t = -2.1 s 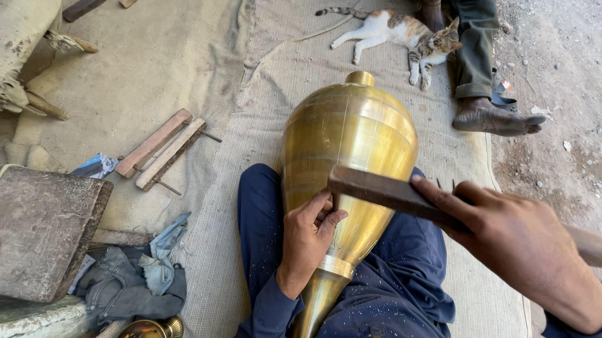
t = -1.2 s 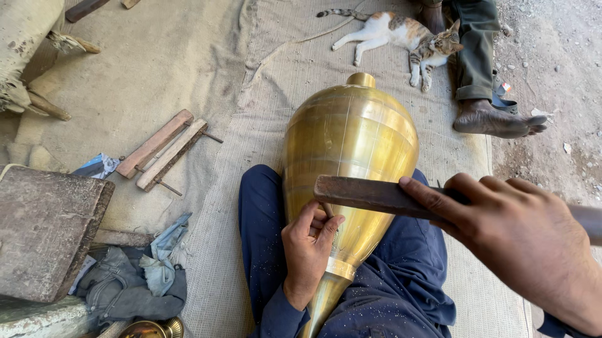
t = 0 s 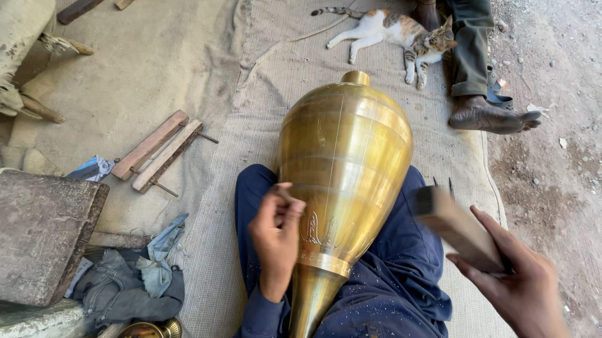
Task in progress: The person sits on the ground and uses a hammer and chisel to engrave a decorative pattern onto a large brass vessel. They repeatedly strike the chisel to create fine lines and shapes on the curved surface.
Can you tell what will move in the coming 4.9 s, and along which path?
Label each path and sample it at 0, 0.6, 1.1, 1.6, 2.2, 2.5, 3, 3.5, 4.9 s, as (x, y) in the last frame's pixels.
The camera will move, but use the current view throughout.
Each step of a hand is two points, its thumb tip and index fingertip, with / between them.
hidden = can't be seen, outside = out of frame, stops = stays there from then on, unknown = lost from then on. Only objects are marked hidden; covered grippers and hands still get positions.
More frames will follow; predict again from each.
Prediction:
flat wooden mallet stick: (475, 249) hidden hidden hidden hidden hidden hidden (467, 254) (455, 199)
small metal chisel: (287, 197) (256, 224) (265, 213) (266, 210) (268, 211) (268, 211) (263, 220) (288, 208) (330, 198)
left hand: (299, 203)/(290, 188) (265, 223)/(253, 212) (274, 213)/(262, 205) (273, 212)/(261, 204) (275, 215)/(261, 206) (276, 214)/(262, 206) (274, 222)/(264, 210) (300, 212)/(288, 198) (342, 208)/(329, 175)
right hand: (456, 263)/(477, 216) (424, 277)/(430, 261) (434, 132)/(412, 127) (422, 109)/(380, 114) (381, 126)/(402, 107) (346, 243)/(345, 209) (427, 275)/(433, 255) (447, 253)/(467, 243) (436, 224)/(414, 176)

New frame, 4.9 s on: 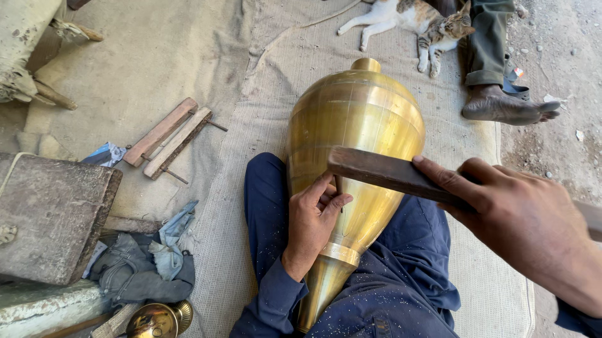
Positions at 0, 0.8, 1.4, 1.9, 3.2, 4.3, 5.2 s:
flat wooden mallet stick: (466, 191) (469, 207) (474, 215) (471, 223) (467, 231) (454, 229) (454, 231)
small metal chisel: (339, 188) (346, 189) (349, 194) (349, 194) (344, 201) (334, 211) (317, 212)
left hand: (350, 197)/(338, 164) (355, 206)/(347, 168) (357, 209)/(351, 171) (358, 210)/(352, 174) (355, 215)/(349, 183) (345, 219)/(332, 193) (331, 217)/(316, 196)
right hand: (445, 215)/(424, 167) (446, 230)/(436, 176) (446, 239)/(441, 185) (444, 237)/(451, 177) (443, 246)/(445, 188) (437, 253)/(428, 196) (432, 247)/(439, 189)

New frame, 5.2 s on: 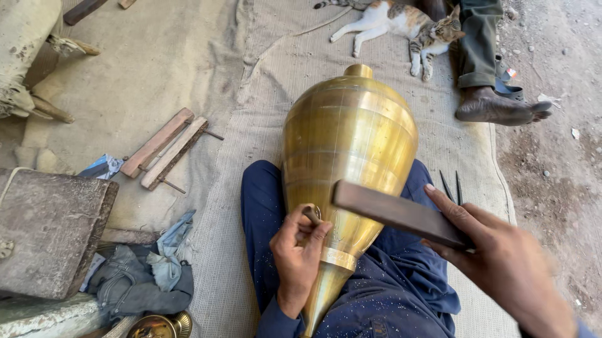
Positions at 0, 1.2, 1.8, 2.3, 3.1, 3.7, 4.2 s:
flat wooden mallet stick: (451, 233) (456, 238) (463, 233) (458, 230) (458, 236) (460, 238) (464, 245)
small metal chisel: (314, 218) (357, 197) (352, 197) (345, 195) (341, 201) (342, 205) (340, 207)
left hand: (328, 222)/(313, 202) (358, 213)/(365, 183) (355, 213)/(357, 183) (350, 211)/(348, 179) (350, 217)/(343, 184) (350, 221)/(344, 190) (348, 222)/(343, 191)
right hand: (430, 250)/(435, 192) (430, 242)/(455, 195) (436, 240)/(448, 185) (437, 246)/(436, 189) (434, 250)/(439, 193) (435, 258)/(435, 200) (434, 251)/(454, 192)

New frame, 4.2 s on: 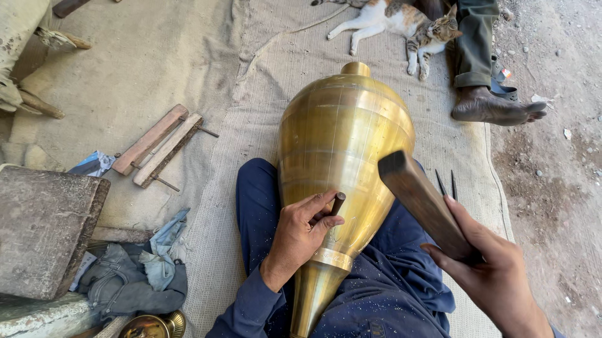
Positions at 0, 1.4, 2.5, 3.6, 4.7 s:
flat wooden mallet stick: (459, 244) (442, 264) (394, 214) (443, 230) (443, 255)
small metal chisel: (336, 206) (342, 223) (301, 227) (322, 216) (352, 225)
left hand: (343, 221)/(339, 190) (344, 237)/(355, 211) (317, 227)/(305, 217) (335, 226)/(329, 202) (351, 238)/(364, 214)
right hand: (429, 250)/(450, 191) (428, 285)/(430, 239) (395, 243)/(370, 186) (427, 253)/(409, 198) (427, 266)/(437, 225)

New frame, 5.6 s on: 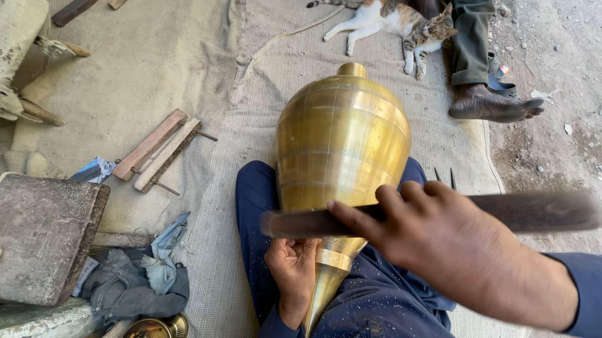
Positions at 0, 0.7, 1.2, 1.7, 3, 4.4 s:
flat wooden mallet stick: (428, 218) (428, 239) (414, 210) (423, 219) (450, 212) (448, 212)
small metal chisel: (299, 241) (301, 241) (302, 240) (316, 230) (336, 206) (331, 213)
left hand: (316, 234)/(308, 227) (314, 244)/(306, 239) (321, 231)/(313, 224) (329, 230)/(324, 221) (342, 221)/(341, 190) (339, 226)/(336, 201)
right hand: (395, 229)/(336, 200) (342, 244)/(305, 210) (402, 224)/(340, 199) (420, 249)/(377, 198) (425, 225)/(429, 164) (432, 242)/(414, 191)

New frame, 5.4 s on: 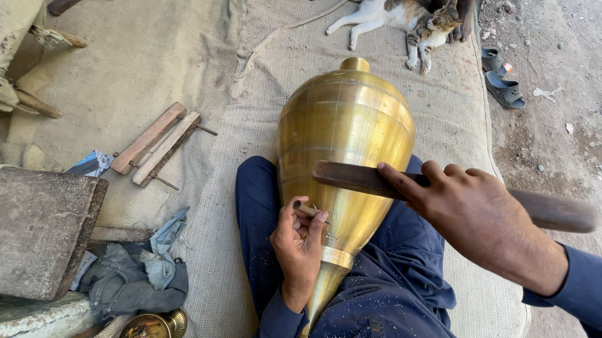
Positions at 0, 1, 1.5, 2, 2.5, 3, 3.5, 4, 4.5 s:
flat wooden mallet stick: (451, 194) (451, 204) (403, 179) (425, 189) (460, 209) (457, 223) (458, 208) (457, 193) (429, 198)
small metal chisel: (309, 211) (314, 202) (307, 204) (318, 199) (330, 192) (348, 197) (348, 196) (327, 195) (308, 216)
left hand: (324, 213)/(310, 197) (328, 207)/(321, 204) (322, 205)/(304, 190) (330, 203)/(318, 185) (341, 207)/(332, 180) (348, 210)/(357, 183) (351, 210)/(353, 184) (340, 204)/(328, 184) (325, 211)/(313, 200)
right hand: (416, 207)/(378, 167) (421, 225)/(392, 178) (397, 205)/(370, 158) (399, 215)/(366, 157) (434, 228)/(417, 179) (435, 226)/(464, 181) (434, 225)/(448, 173) (428, 213)/(398, 172) (425, 211)/(359, 179)

